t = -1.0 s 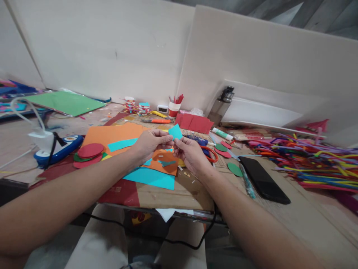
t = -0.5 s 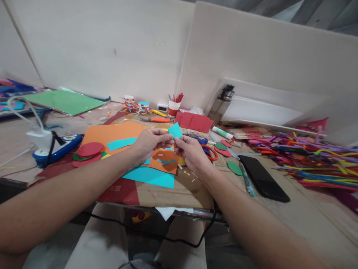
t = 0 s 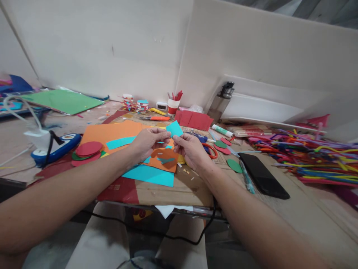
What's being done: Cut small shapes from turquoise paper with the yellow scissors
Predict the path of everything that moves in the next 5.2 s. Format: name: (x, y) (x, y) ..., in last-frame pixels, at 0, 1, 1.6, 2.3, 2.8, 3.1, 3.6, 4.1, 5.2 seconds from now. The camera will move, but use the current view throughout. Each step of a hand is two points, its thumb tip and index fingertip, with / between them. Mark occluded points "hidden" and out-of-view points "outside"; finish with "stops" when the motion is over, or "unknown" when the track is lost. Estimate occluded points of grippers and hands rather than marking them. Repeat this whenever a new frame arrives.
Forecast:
small turquoise paper piece: (175, 129) (176, 129) (175, 129) (171, 128) (167, 123) (165, 121) (155, 110) (162, 116) (162, 117)
yellow-handled scissors: (186, 155) (186, 155) (186, 155) (186, 155) (186, 155) (185, 149) (184, 139) (182, 144) (179, 144)
left hand: (171, 133)/(169, 135) (175, 138)/(174, 135) (174, 133)/(170, 135) (169, 130)/(165, 133) (164, 126)/(161, 129) (163, 124)/(159, 127) (151, 116)/(150, 117) (157, 121)/(157, 122) (157, 122)/(157, 123)
right hand: (172, 136)/(176, 141) (173, 135)/(178, 141) (172, 135)/(177, 142) (176, 131)/(175, 138) (192, 149)/(196, 149) (188, 153)/(190, 139) (180, 142)/(178, 142) (174, 146)/(175, 149) (174, 146)/(174, 150)

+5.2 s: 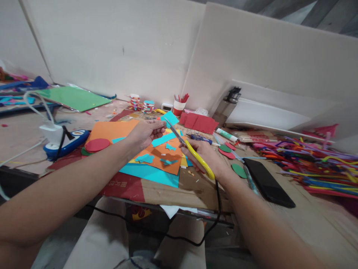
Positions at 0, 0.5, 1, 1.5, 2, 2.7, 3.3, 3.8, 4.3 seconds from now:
small turquoise paper piece: (169, 119) (169, 119) (170, 119) (170, 119) (170, 118) (171, 119) (170, 120) (170, 123) (165, 125)
yellow-handled scissors: (189, 146) (188, 147) (188, 147) (186, 147) (183, 146) (180, 145) (173, 139) (182, 133) (194, 108)
left hand: (165, 123)/(165, 124) (166, 123)/(164, 125) (166, 124)/(163, 125) (167, 124)/(164, 126) (167, 123)/(163, 125) (166, 124)/(163, 125) (167, 126)/(163, 127) (166, 128)/(163, 128) (170, 129)/(165, 130)
right hand: (181, 147)/(180, 152) (183, 147)/(182, 153) (183, 148)/(179, 151) (182, 148)/(179, 151) (182, 148)/(179, 149) (182, 149)/(180, 150) (181, 149)/(179, 150) (181, 148)/(179, 154) (185, 140)/(184, 144)

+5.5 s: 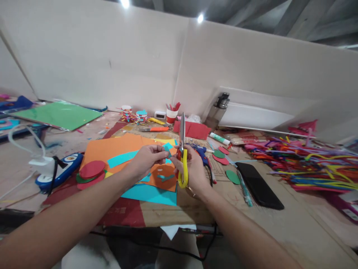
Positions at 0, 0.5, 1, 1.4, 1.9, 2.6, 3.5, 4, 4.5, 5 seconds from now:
small turquoise paper piece: (168, 149) (171, 155) (166, 129) (164, 135) (167, 139) (166, 140) stops
yellow-handled scissors: (183, 152) (186, 154) (193, 154) (186, 157) stops
left hand: (171, 153)/(166, 156) (173, 153)/(168, 156) (170, 131)/(166, 135) (164, 134)/(162, 136) (170, 141)/(167, 145) (169, 144)/(165, 145) (168, 145)/(163, 146) stops
right hand: (170, 158)/(174, 147) (171, 158)/(175, 148) (181, 157)/(180, 152) (176, 159)/(178, 161) (175, 162)/(176, 163) (174, 165)/(180, 168) (174, 166)/(181, 170) (175, 163)/(181, 169) (175, 163)/(179, 169) (174, 165)/(181, 170)

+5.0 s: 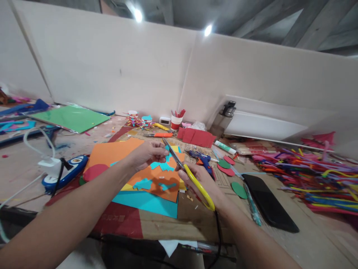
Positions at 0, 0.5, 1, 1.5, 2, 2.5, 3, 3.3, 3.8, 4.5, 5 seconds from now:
small turquoise paper piece: (167, 149) (172, 155) (173, 156) (173, 155) (173, 154) (172, 155) (177, 175) (174, 185) (172, 191) (181, 176) (180, 174)
yellow-handled scissors: (186, 169) (188, 169) (187, 174) (187, 174) (188, 175) (188, 179) stops
left hand: (170, 153)/(164, 154) (174, 157)/(169, 158) (176, 159)/(171, 161) (175, 157)/(169, 160) (174, 156)/(168, 159) (175, 156)/(169, 159) (179, 177)/(176, 177) (176, 189)/(173, 185) (175, 195)/(171, 189) (182, 172)/(178, 175) (183, 173)/(179, 175)
right hand: (176, 174)/(183, 180) (183, 169)/(184, 169) (189, 175)/(190, 174) (190, 176)/(191, 174) (189, 181)/(190, 174) (189, 166)/(190, 172) (180, 172)/(173, 166) (176, 185)/(168, 180) (173, 189)/(171, 186) (183, 170)/(185, 172) (182, 168)/(187, 172)

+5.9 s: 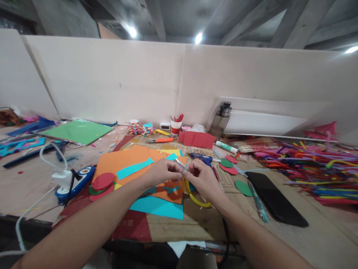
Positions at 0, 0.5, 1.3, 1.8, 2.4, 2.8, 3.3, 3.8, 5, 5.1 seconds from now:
small turquoise paper piece: (183, 173) (183, 173) (184, 169) (180, 168) (182, 170) (169, 148) (180, 163) (180, 161) (182, 179) (181, 181)
left hand: (186, 177)/(183, 178) (184, 176)/(181, 178) (183, 175)/(182, 177) (181, 173)/(180, 176) (182, 173)/(180, 175) (170, 152)/(168, 154) (182, 167)/(180, 170) (183, 167)/(180, 169) (182, 184)/(181, 184) (181, 185)/(180, 185)
right hand: (183, 171)/(189, 175) (184, 170)/(188, 175) (182, 170)/(187, 174) (180, 168)/(185, 172) (181, 168)/(186, 172) (186, 162)/(186, 163) (180, 167)/(182, 164) (182, 167)/(182, 164) (180, 182)/(178, 181) (180, 182)/(179, 182)

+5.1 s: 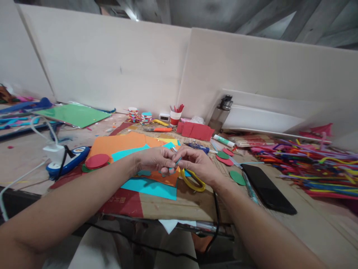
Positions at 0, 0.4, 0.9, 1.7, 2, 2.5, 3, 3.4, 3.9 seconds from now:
small turquoise paper piece: (177, 161) (181, 153) (181, 152) (181, 154) (180, 153) (179, 148) stops
left hand: (177, 165)/(176, 167) (182, 153)/(182, 157) (180, 152)/(177, 157) (181, 153)/(177, 158) (181, 153)/(177, 156) (183, 151)/(180, 154) (183, 151)/(180, 154) (183, 149)/(179, 153) (181, 148)/(178, 152)
right hand: (177, 162)/(175, 163) (181, 152)/(184, 155) (181, 151)/(182, 148) (182, 152)/(184, 155) (180, 153)/(183, 157) (182, 153)/(185, 156) (181, 152)/(185, 156) (182, 150)/(185, 154) (181, 150)/(183, 153)

